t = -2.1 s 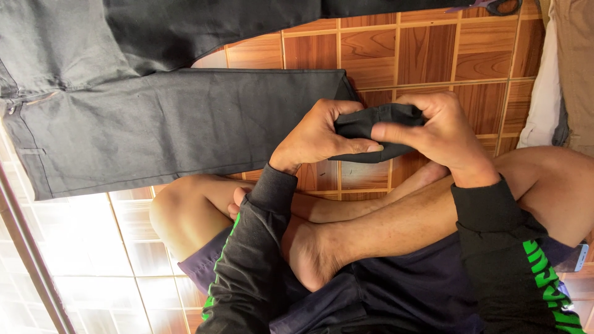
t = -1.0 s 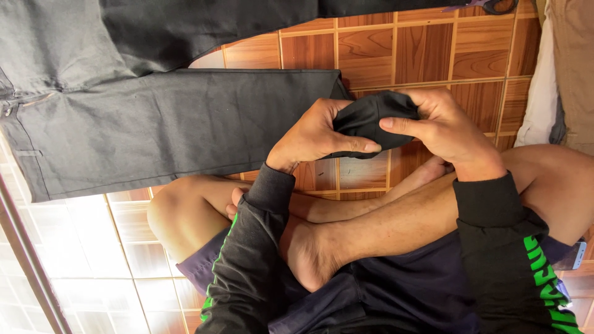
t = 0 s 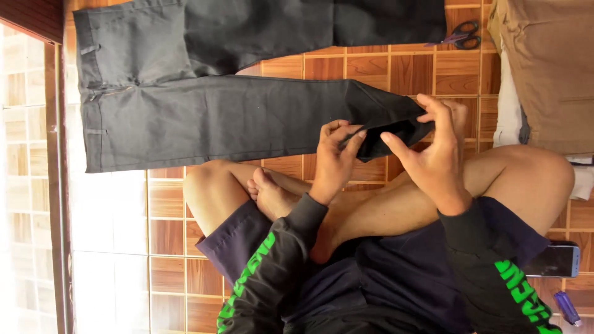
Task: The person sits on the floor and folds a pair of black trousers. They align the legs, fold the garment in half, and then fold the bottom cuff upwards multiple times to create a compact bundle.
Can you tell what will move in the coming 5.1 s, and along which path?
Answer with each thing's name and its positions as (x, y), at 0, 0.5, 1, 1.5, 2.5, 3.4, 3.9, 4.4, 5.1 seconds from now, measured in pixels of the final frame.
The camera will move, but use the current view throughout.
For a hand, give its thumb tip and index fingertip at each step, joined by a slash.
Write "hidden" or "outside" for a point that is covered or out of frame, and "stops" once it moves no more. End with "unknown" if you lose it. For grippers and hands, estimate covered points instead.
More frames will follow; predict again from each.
black trousers: (239, 95) (236, 104) (233, 105) (237, 107) (232, 117) (238, 75) (221, 89) (232, 81) (238, 54)
left hand: (361, 133)/(363, 131) (345, 105)/(354, 106) (343, 121)/(354, 125) (346, 143)/(357, 136) (322, 114)/(317, 92) (351, 64)/(350, 39) (311, 66)/(324, 64) (354, 93)/(359, 100) (369, 82)/(395, 87)
right hand: (386, 133)/(417, 98) (373, 149)/(373, 126) (392, 127)/(387, 122) (411, 110)/(402, 127) (392, 116)/(391, 113) (394, 79)/(390, 55) (390, 49)/(372, 53) (406, 71)/(393, 61) (414, 73)/(380, 27)

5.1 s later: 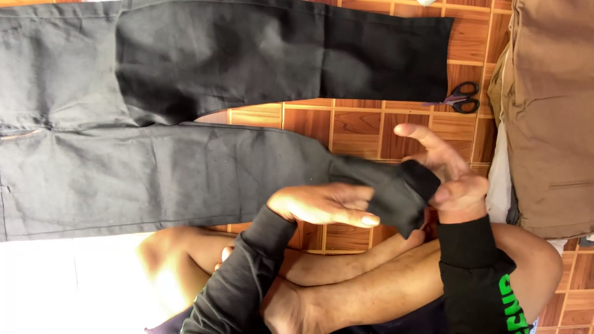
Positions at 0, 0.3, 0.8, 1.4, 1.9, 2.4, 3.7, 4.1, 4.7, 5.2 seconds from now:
left hand: (388, 230)/(408, 203) (346, 181)/(352, 176) (356, 174)/(357, 155) (370, 211)/(376, 184) (370, 204)/(373, 184) (352, 144)/(363, 142) (364, 172)/(369, 164) (374, 196)/(379, 180) (358, 143)/(355, 145) (370, 171)/(368, 140)
right hand: (439, 207)/(396, 123) (413, 184)/(394, 136) (400, 159)/(392, 121) (391, 198)/(385, 138) (389, 175)/(387, 130) (376, 174)/(370, 130) (382, 169)/(375, 138) (384, 170)/(385, 134) (363, 155)/(371, 151) (382, 146)/(384, 152)

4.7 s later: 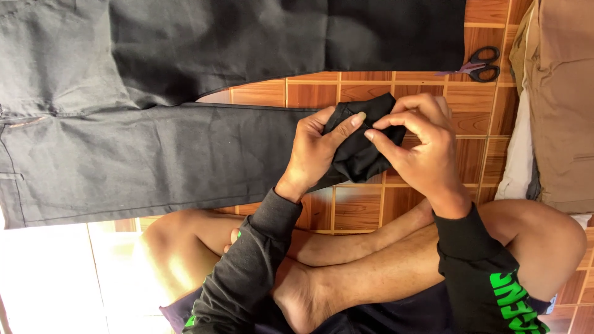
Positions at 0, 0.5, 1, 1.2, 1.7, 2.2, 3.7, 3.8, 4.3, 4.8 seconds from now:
left hand: (362, 117)/(359, 119) (375, 146)/(372, 113) (374, 135)/(372, 124) (369, 131)/(371, 128) (373, 133)/(381, 122) (356, 135)/(369, 118) (361, 124)/(340, 84) (358, 126)/(336, 87) (356, 123)/(341, 86) (360, 121)/(356, 110)
right hand: (367, 129)/(375, 124) (388, 119)/(390, 125) (386, 124)/(389, 130) (372, 128)/(384, 122) (368, 125)/(378, 111) (367, 123)/(369, 119) (364, 123)/(367, 117) (367, 123)/(361, 120) (380, 125)/(395, 98) (393, 122)/(377, 115)

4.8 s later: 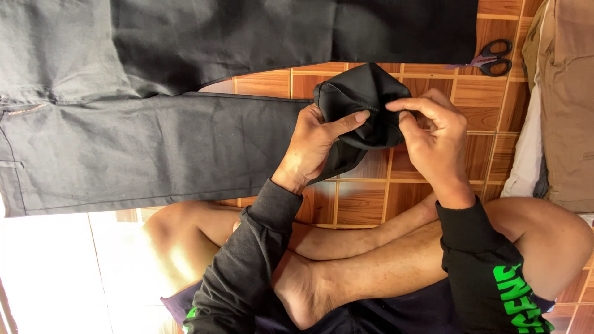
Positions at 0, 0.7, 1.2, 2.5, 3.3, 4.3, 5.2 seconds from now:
left hand: (371, 115)/(366, 103) (381, 130)/(373, 104) (380, 135)/(371, 116) (370, 104)/(375, 114) (378, 103)/(375, 100) (346, 99)/(353, 97) (364, 104)/(366, 109)
right hand: (405, 116)/(388, 108) (389, 116)/(385, 105) (375, 118)/(382, 113) (397, 107)/(390, 119) (388, 121)/(390, 108) (404, 114)/(368, 118) (393, 115)/(390, 119)

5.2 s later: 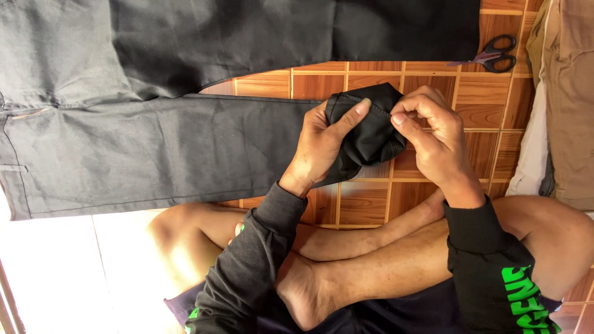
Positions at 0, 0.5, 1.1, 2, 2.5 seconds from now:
black trousers: (208, 116) (210, 116) (211, 116) (212, 138) (213, 201)
left hand: (365, 103)/(367, 108) (354, 84)/(358, 96) (336, 86)/(341, 83) (316, 125)/(329, 147) (354, 222)/(349, 242)
right hand: (394, 115)/(391, 119) (392, 117)/(400, 102) (432, 89)/(381, 126) (429, 137)/(427, 123) (416, 246)/(415, 236)

